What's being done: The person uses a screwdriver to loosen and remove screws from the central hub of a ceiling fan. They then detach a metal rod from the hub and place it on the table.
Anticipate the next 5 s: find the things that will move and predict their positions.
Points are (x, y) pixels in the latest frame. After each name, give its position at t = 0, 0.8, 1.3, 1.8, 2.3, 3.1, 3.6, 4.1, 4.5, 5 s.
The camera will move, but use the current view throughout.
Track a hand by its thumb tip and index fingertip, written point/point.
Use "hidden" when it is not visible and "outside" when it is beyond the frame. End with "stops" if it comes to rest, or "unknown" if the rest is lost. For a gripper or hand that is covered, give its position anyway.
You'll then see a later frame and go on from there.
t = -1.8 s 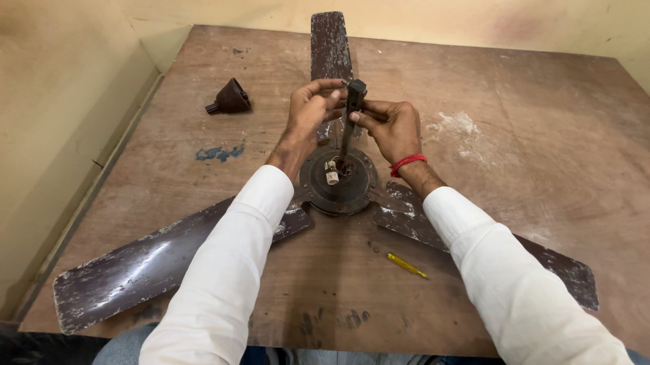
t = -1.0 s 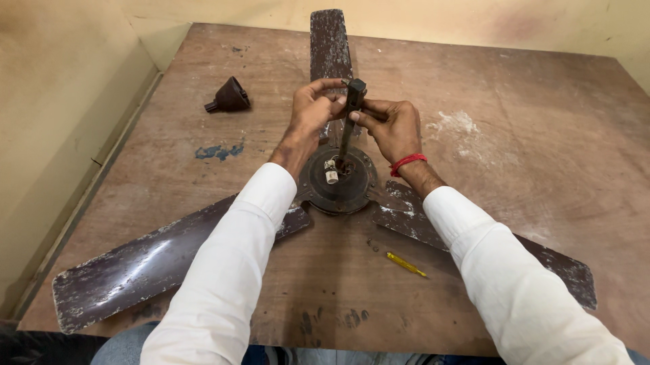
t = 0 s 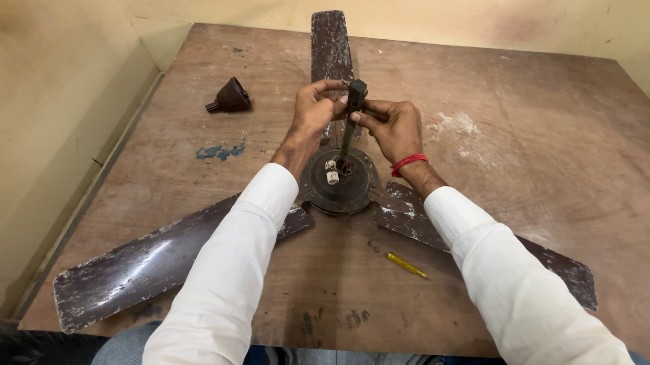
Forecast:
left hand: (343, 98)/(347, 85) (343, 93)/(346, 87) (343, 95)/(347, 86) (345, 93)/(350, 89) (342, 98)/(347, 88) (346, 104)/(354, 93) (339, 106)/(351, 102) (342, 105)/(354, 102) stops
right hand: (356, 117)/(359, 101) (356, 117)/(360, 100) (356, 116)/(359, 100) (357, 117)/(359, 100) (357, 117)/(359, 101) (358, 117)/(360, 102) (363, 120)/(372, 116) (368, 114)/(372, 132) (369, 123)/(380, 123) (368, 120)/(376, 128)

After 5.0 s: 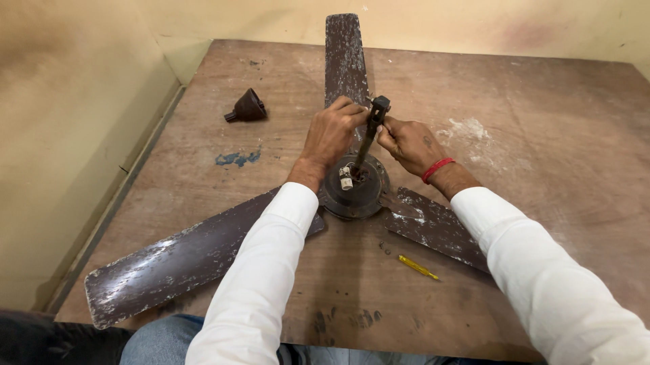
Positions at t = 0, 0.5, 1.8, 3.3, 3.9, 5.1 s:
right hand: (379, 129)/(387, 136) (379, 131)/(383, 136) (377, 136)/(384, 140) (375, 141)/(384, 135) (376, 138)/(384, 134) (375, 143)/(386, 137)

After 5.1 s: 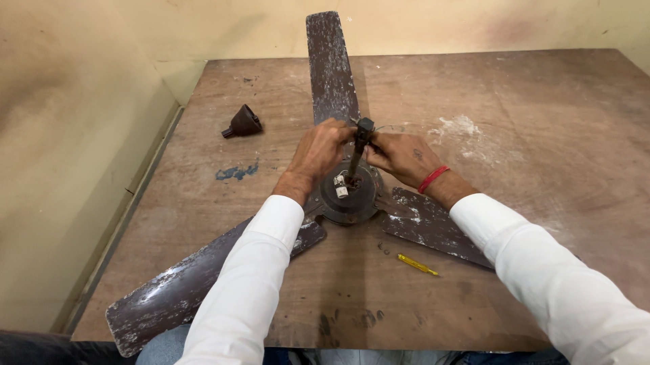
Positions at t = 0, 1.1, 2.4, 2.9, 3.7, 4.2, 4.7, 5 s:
right hand: (363, 154)/(374, 146) (371, 146)/(372, 157) stops

